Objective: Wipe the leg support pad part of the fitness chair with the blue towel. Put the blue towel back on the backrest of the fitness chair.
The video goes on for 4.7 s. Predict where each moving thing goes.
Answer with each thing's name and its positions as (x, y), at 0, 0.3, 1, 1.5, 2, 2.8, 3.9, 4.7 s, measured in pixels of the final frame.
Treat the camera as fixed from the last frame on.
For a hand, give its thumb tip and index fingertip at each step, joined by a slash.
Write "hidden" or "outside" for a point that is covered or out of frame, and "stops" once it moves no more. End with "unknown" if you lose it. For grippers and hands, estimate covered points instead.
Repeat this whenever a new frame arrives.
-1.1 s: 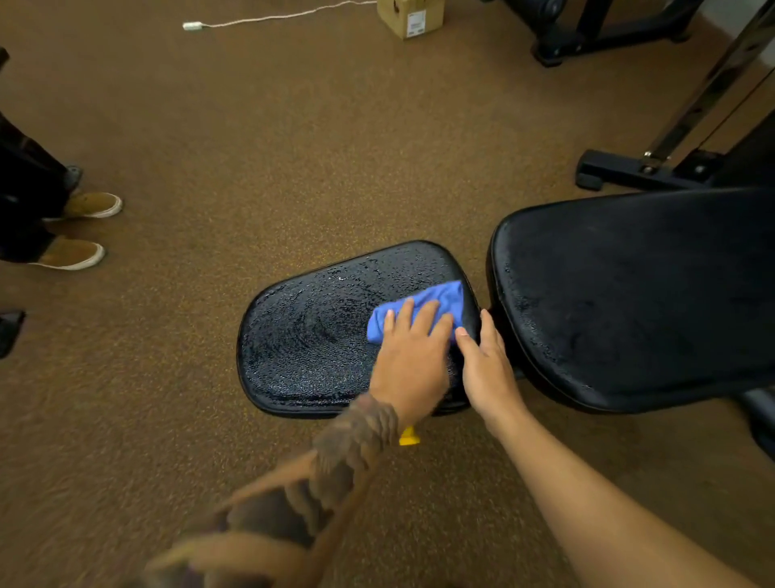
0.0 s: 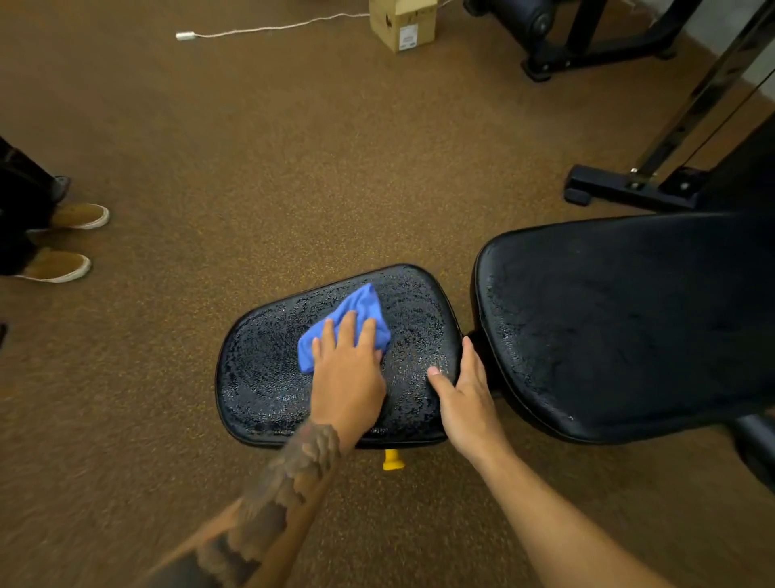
blue towel: (345, 327) (368, 367) (347, 394) (350, 378) (606, 300) outside outside outside
left hand: (372, 352)/(366, 321) (394, 409)/(392, 353) (335, 404)/(333, 348) (359, 399)/(338, 333) (653, 311)/(588, 219) outside outside outside
right hand: (431, 367)/(465, 334) (426, 388)/(464, 337) (344, 431)/(339, 362) (367, 401)/(362, 368) (631, 333)/(624, 276) outside outside outside

